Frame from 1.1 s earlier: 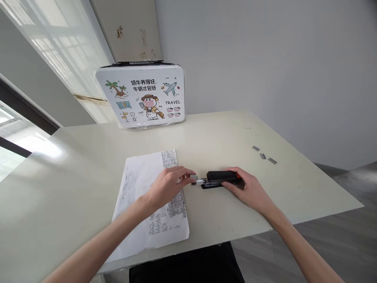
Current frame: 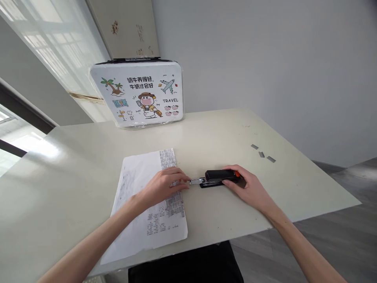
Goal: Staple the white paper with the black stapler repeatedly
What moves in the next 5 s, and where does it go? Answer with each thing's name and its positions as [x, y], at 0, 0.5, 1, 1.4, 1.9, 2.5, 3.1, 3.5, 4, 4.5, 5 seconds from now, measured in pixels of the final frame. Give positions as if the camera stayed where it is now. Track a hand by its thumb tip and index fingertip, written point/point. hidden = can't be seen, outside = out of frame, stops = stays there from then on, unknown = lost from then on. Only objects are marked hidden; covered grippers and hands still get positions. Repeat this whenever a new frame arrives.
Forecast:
black stapler: [221, 178] [222, 179] [221, 182] [215, 196] [209, 198] stops
white printed paper: [148, 200] [148, 200] [148, 200] [145, 206] [152, 201] [161, 191] stops
left hand: [190, 186]/[191, 183] [208, 182]/[201, 179] [183, 197]/[181, 190] [158, 264]/[163, 225] [142, 244]/[181, 228] [164, 230]/[190, 219] [171, 227]/[194, 217] stops
right hand: [224, 179]/[222, 172] [225, 179]/[222, 173] [225, 182]/[222, 177] [217, 198]/[215, 193] [206, 174]/[200, 174] [191, 176]/[188, 181] [189, 181]/[187, 176] [187, 184]/[186, 177] [189, 182]/[188, 175] stops

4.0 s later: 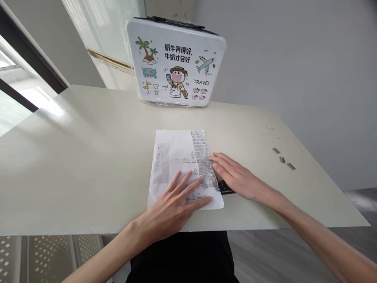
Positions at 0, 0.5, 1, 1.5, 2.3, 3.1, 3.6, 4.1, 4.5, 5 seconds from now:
black stapler: [227, 187] [228, 187] [226, 187] [225, 188] [226, 188] [261, 188] [263, 175] [247, 161] [198, 144] [194, 143]
white printed paper: [184, 168] [183, 168] [184, 169] [184, 168] [184, 169] [182, 170] [234, 158] [252, 154] stops
left hand: [188, 205]/[213, 201] [188, 205]/[213, 201] [189, 205]/[213, 201] [189, 205]/[214, 202] [190, 205]/[214, 201] [154, 192]/[162, 165] [218, 175]/[218, 154] [212, 151]/[214, 141] [171, 130]/[172, 132] [169, 129]/[171, 132]
right hand: [215, 166]/[208, 160] [218, 164]/[210, 159] [215, 164]/[210, 160] [215, 164]/[210, 160] [216, 164]/[209, 157] [263, 193]/[260, 185] [267, 181]/[265, 173] [248, 164]/[246, 160] [197, 144]/[196, 141] [212, 133]/[204, 136]

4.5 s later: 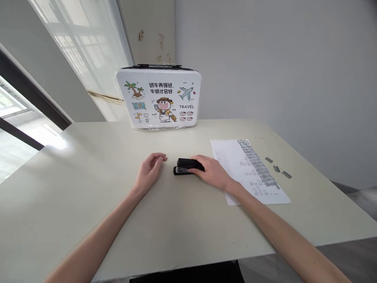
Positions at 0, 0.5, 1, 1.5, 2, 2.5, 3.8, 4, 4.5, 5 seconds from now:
black stapler: [190, 167] [188, 167] [188, 167] [186, 169] [183, 174] [186, 169] [188, 166] [188, 164] [171, 141] [165, 141]
left hand: [163, 157]/[165, 158] [161, 156]/[164, 158] [154, 153]/[156, 154] [153, 153]/[163, 154] [159, 157]/[169, 157] [160, 158]/[168, 156] [173, 169]/[178, 160] [170, 165]/[174, 159] [163, 166]/[167, 157] [162, 162]/[169, 156]
right hand: [189, 168]/[188, 164] [202, 154]/[196, 157] [202, 153]/[196, 159] [193, 171]/[187, 166] [187, 173]/[180, 176] [192, 171]/[182, 172] [199, 167]/[187, 164] [196, 166]/[189, 161] [168, 142]/[173, 139] [166, 148]/[165, 141]

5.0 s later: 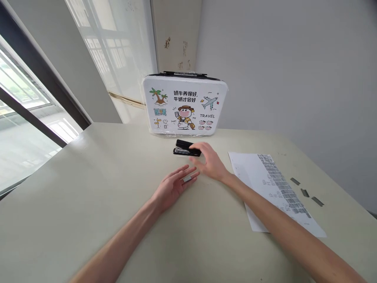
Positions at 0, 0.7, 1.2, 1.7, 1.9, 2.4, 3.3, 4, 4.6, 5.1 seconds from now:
white printed paper: [272, 191] [272, 191] [272, 191] [272, 191] [272, 191] [272, 191] [272, 191] [248, 213] [193, 229] [196, 231]
gray staple strip: [187, 179] [266, 193] [328, 204] [332, 210] [332, 210] [332, 210] [332, 210] [332, 210] [314, 201] hidden
gray staple strip: [295, 181] [295, 181] [295, 181] [295, 181] [295, 181] [295, 181] [295, 181] [295, 181] [295, 181] [226, 156]
gray staple strip: [305, 193] [305, 193] [305, 193] [305, 193] [305, 193] [305, 193] [305, 193] [305, 193] [305, 193] [227, 157]
gray staple strip: [318, 201] [318, 201] [318, 201] [318, 201] [318, 201] [318, 201] [318, 201] [318, 201] [318, 196] [228, 159]
left hand: [185, 171]/[191, 166] [186, 166]/[196, 171] [191, 170]/[195, 171] [192, 174]/[179, 181] [192, 178]/[172, 181] [193, 180]/[171, 182] [192, 179]/[171, 181] [197, 181]/[182, 186] [193, 189]/[194, 179] [195, 191]/[198, 182]
right hand: [191, 158]/[189, 149] [274, 183]/[269, 179] [313, 200]/[310, 195] [236, 231]/[234, 239] [238, 231]/[236, 239] [238, 231]/[236, 239] [249, 227]/[242, 229] [236, 230]/[241, 201] [297, 188]/[319, 184] [220, 156]/[218, 151]

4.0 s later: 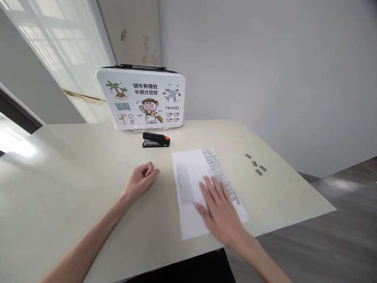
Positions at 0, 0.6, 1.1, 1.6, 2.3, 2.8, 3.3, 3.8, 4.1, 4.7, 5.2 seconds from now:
black stapler: [156, 140] [156, 140] [156, 140] [156, 140] [156, 140] [156, 140] [156, 140] [156, 140] [155, 140] [216, 181] [219, 186]
white printed paper: [206, 190] [159, 215] stops
gray staple strip: [248, 156] [248, 156] [192, 146] [171, 150] stops
gray staple strip: [254, 164] [254, 164] [193, 147] [173, 151] [175, 154] stops
gray staple strip: [263, 168] [262, 168] [194, 149] [175, 153] [179, 156] stops
left hand: [160, 171]/[145, 177] [158, 179]/[161, 170] [160, 180]/[165, 173] [160, 180]/[165, 173] [160, 180]/[163, 172] [127, 161]/[122, 170] [130, 158]/[125, 173] [153, 141]/[151, 133] [154, 138]/[153, 134] [214, 184]/[211, 177] [217, 194]/[213, 181]
right hand: [197, 207]/[201, 181] [247, 164]/[264, 158] [187, 147]/[185, 143] [175, 140]/[171, 141] [203, 147]/[202, 149] [205, 150]/[203, 152] [204, 151]/[201, 153] [202, 151]/[200, 153] [202, 150]/[200, 153] [223, 150]/[219, 154] [226, 164]/[220, 168]

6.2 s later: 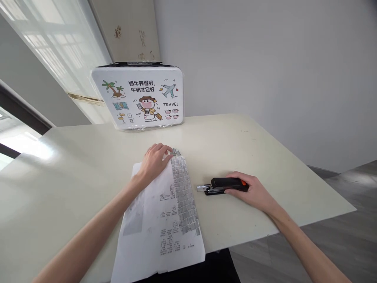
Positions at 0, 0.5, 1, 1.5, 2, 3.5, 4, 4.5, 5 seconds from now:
black stapler: [227, 186] [227, 185] [227, 186] [227, 186] [228, 185] [222, 190] [220, 198] [224, 199] [220, 204]
white printed paper: [160, 215] [160, 215] [160, 215] [160, 215] [160, 215] [160, 215] [162, 216] [169, 201] [171, 199]
gray staple strip: hidden hidden hidden [192, 177] [203, 187] hidden hidden hidden hidden
left hand: [173, 155]/[172, 153] [174, 152]/[174, 155] [187, 174]/[186, 170] [195, 182]/[197, 174] [210, 192]/[202, 186] [202, 197]/[199, 184] [156, 267]/[183, 236] [156, 249]/[198, 229] [203, 263]/[211, 225]
right hand: [225, 190]/[224, 183] [225, 189]/[223, 183] [225, 189]/[223, 182] [225, 189]/[224, 182] [225, 189]/[224, 182] [221, 192]/[218, 185] [219, 202]/[217, 196] [222, 205]/[219, 199] [212, 184]/[203, 181]

